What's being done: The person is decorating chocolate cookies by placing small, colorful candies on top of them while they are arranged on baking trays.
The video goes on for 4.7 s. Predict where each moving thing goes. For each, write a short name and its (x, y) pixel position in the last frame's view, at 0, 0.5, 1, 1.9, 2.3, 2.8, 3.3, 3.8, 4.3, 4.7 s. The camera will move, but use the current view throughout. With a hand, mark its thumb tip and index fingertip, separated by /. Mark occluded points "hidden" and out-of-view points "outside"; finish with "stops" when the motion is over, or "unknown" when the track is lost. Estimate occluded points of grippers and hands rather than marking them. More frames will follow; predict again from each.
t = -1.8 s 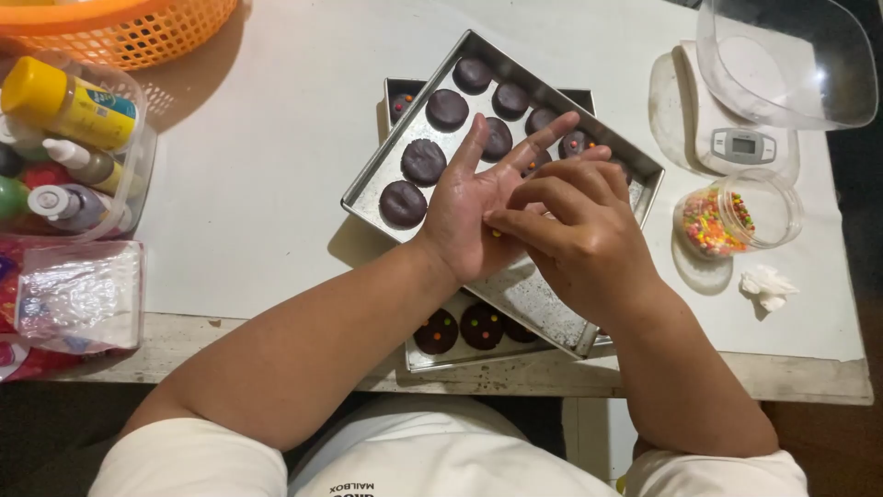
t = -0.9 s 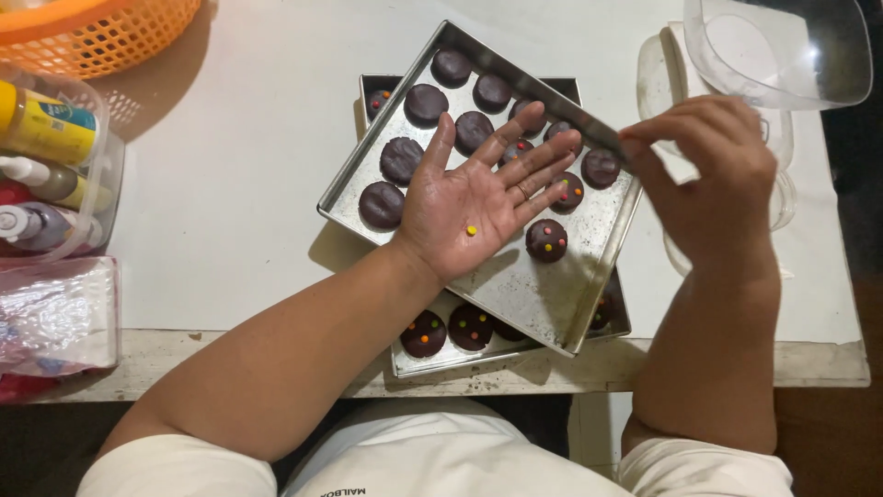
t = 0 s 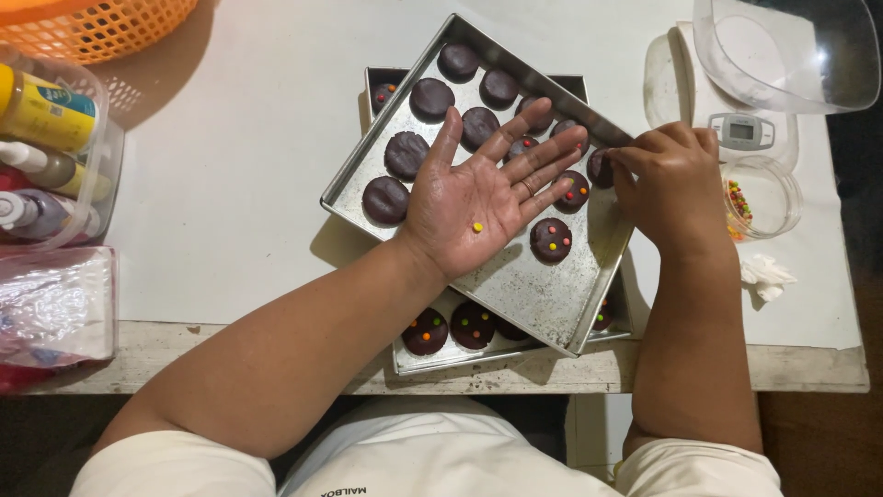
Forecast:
small yellow candy: (477, 226) (478, 227) hidden hidden (622, 167) stops
right hand: (618, 155)/(608, 158) (498, 229)/(490, 223) (504, 222)/(509, 224) (631, 174)/(624, 171) (717, 155)/(722, 141) (735, 210)/(714, 200) (749, 207)/(715, 198) (742, 191)/(740, 187) (746, 192)/(738, 192) (775, 137)/(768, 131)

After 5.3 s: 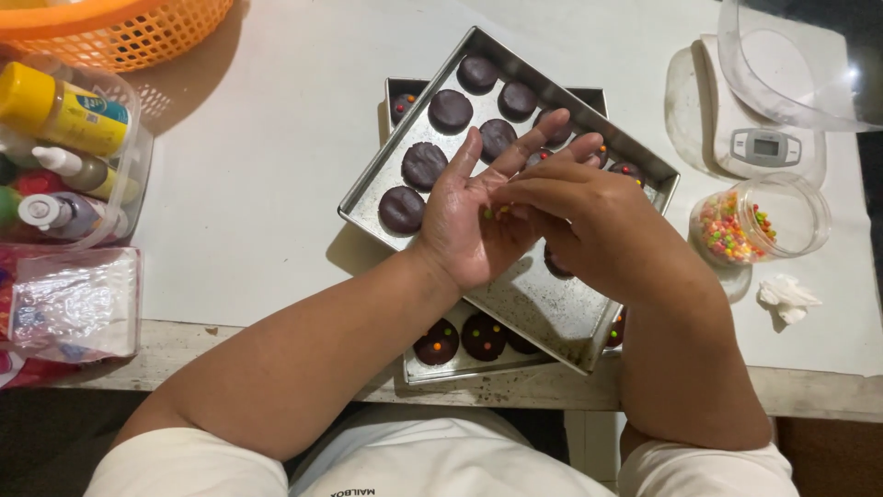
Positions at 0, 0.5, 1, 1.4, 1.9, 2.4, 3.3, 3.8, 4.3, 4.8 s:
small green candy: (487, 214) hidden hidden hidden hidden hidden hidden (621, 180) stops
small pink candy: hidden hidden hidden hidden (469, 182) (462, 178) (460, 177) (461, 179) (473, 179) (451, 155)
small brown candy: hidden hidden hidden hidden (474, 195) (468, 189) (467, 186) (467, 188) (478, 190) (455, 165)
left hand: (480, 123)/(562, 118) (477, 121)/(569, 122) (479, 126)/(566, 122) (476, 118)/(567, 119) (436, 82)/(527, 66) (426, 84)/(513, 69) (425, 80)/(511, 67) (427, 84)/(513, 68) (437, 81)/(530, 68) (438, 84)/(531, 71)
right hand: (548, 215)/(491, 194) (513, 208)/(491, 203) (499, 209)/(492, 213) (507, 207)/(514, 206) (636, 177)/(639, 171) (625, 175)/(626, 174) (642, 187)/(620, 180) (681, 140)/(664, 139) (527, 181)/(530, 171) (484, 176)/(483, 177)

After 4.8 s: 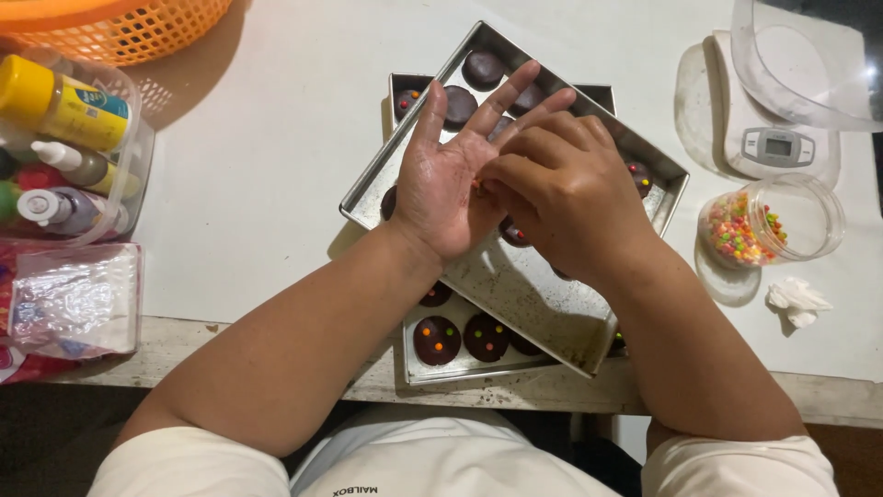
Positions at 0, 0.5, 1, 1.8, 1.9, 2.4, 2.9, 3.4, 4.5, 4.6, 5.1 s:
small pink candy: (451, 155) (427, 129) (436, 138) (448, 147) (465, 164) (474, 167) hidden hidden hidden hidden hidden
small brown candy: (455, 165) (430, 139) (439, 146) (451, 155) (467, 173) (467, 176) (467, 179) (457, 167) (453, 163) stops
left hand: (437, 81)/(534, 68) (352, 31)/(447, 5) (371, 41)/(464, 8) (389, 45)/(487, 15) (413, 57)/(515, 37) (444, 74)/(545, 69) (415, 65)/(511, 45) (398, 57)/(487, 29) (389, 54)/(479, 25) stops
right hand: (485, 176)/(484, 177) (509, 175)/(509, 167) (484, 181)/(494, 179) (536, 137)/(530, 135) (518, 154)/(510, 148) (502, 166)/(477, 172) (541, 141)/(541, 138) (505, 183)/(522, 201) (494, 176)/(504, 190) (492, 171)/(511, 192) (518, 189)/(480, 182)

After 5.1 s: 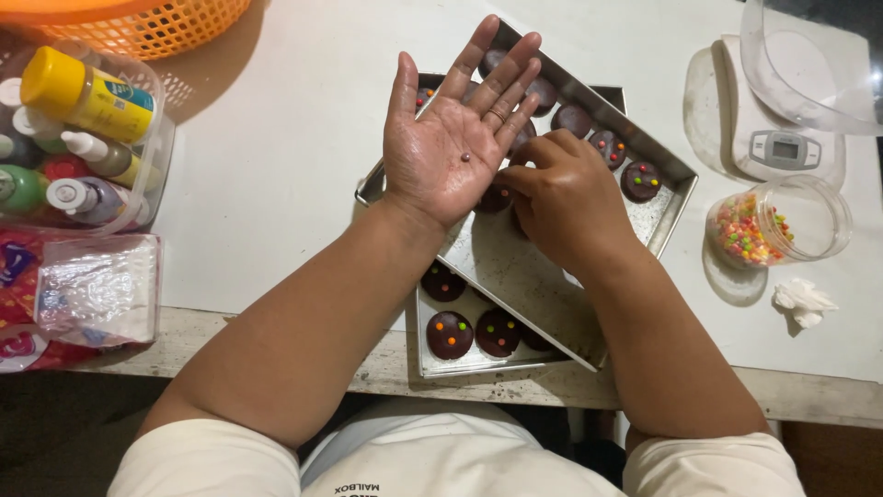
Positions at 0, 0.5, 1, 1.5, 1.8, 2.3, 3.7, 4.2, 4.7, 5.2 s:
small brown candy: (466, 157) (469, 162) (482, 177) hidden hidden hidden hidden hidden hidden hidden
left hand: (406, 51)/(493, 23) (417, 54)/(504, 29) (445, 57)/(540, 53) (398, 56)/(470, 29) (402, 57)/(476, 30) (402, 58)/(476, 31) (400, 57)/(473, 32) (405, 55)/(477, 29) stops
right hand: (528, 186)/(492, 179) (535, 132)/(527, 126) (489, 175)/(484, 171) (502, 190)/(499, 192) (500, 187)/(500, 194) (521, 189)/(498, 187) (844, 159)/(853, 192) (727, 185)/(770, 234) (770, 158)/(794, 222) (806, 198)/(779, 216)

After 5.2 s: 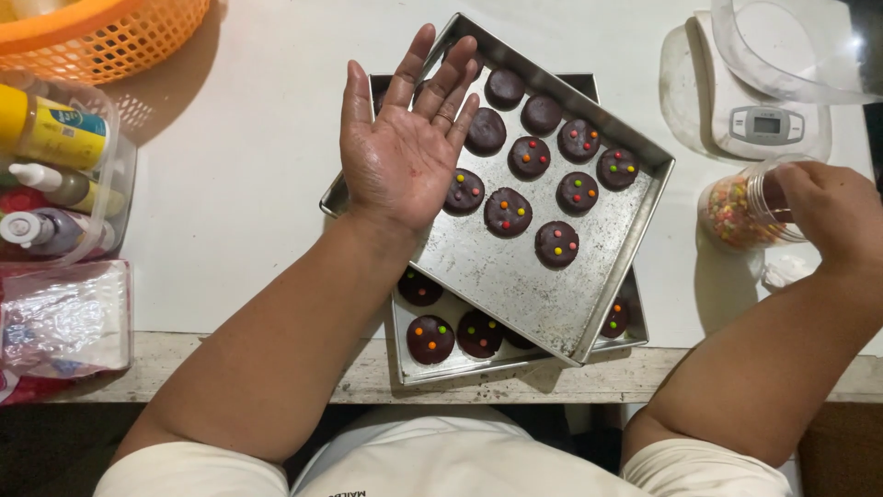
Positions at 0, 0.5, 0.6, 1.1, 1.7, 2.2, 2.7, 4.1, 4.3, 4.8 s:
bunch of small colorful candies: hidden hidden hidden hidden (481, 190) (474, 185) (469, 184) (426, 151) stops
small white candy: hidden hidden hidden hidden (492, 190) (487, 186) hidden hidden (546, 106) (545, 106)
small yellow candy: hidden hidden hidden hidden hidden (474, 178) (473, 176) (429, 141) stops
left hand: (355, 62)/(430, 31) (357, 61)/(432, 30) (356, 60)/(431, 31) (416, 65)/(498, 57) (458, 97)/(549, 92) (434, 86)/(534, 78) (429, 86)/(525, 71) (376, 57)/(461, 27) stops
right hand: (793, 175)/(767, 194) (776, 200)/(764, 207) (777, 197)/(762, 197) (776, 124)/(775, 115) (511, 176)/(465, 152) (520, 160)/(508, 158) (490, 182)/(497, 181) (551, 101)/(553, 99) (555, 100)/(548, 96) (562, 102)/(548, 109)

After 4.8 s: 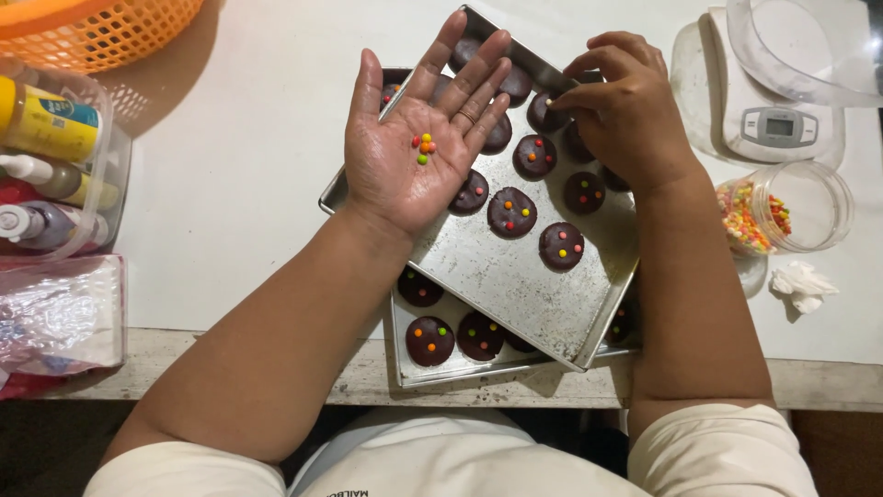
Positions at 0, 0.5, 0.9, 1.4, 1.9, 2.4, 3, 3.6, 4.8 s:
bunch of small colorful candies: (424, 148) (426, 148) (439, 155) (468, 184) (466, 187) (446, 171) (446, 171) (447, 173) (456, 182)
small yellow candy: (426, 138) (428, 138) (441, 145) (491, 130) (530, 118) (561, 109) (560, 114) (560, 114) hidden
left hand: (370, 49)/(461, 20) (373, 49)/(462, 20) (391, 51)/(488, 28) (438, 74)/(542, 75) (431, 77)/(537, 80) (398, 70)/(487, 50) (399, 70)/(489, 49) (400, 70)/(492, 51) (429, 72)/(529, 70)
right hand: (566, 98)/(552, 106) (569, 93)/(554, 100) (616, 47)/(589, 47) (486, 180)/(477, 167) (491, 159)/(496, 144) (567, 106)/(567, 103) (574, 102)/(578, 96) (571, 99)/(585, 90) (475, 181)/(468, 180)

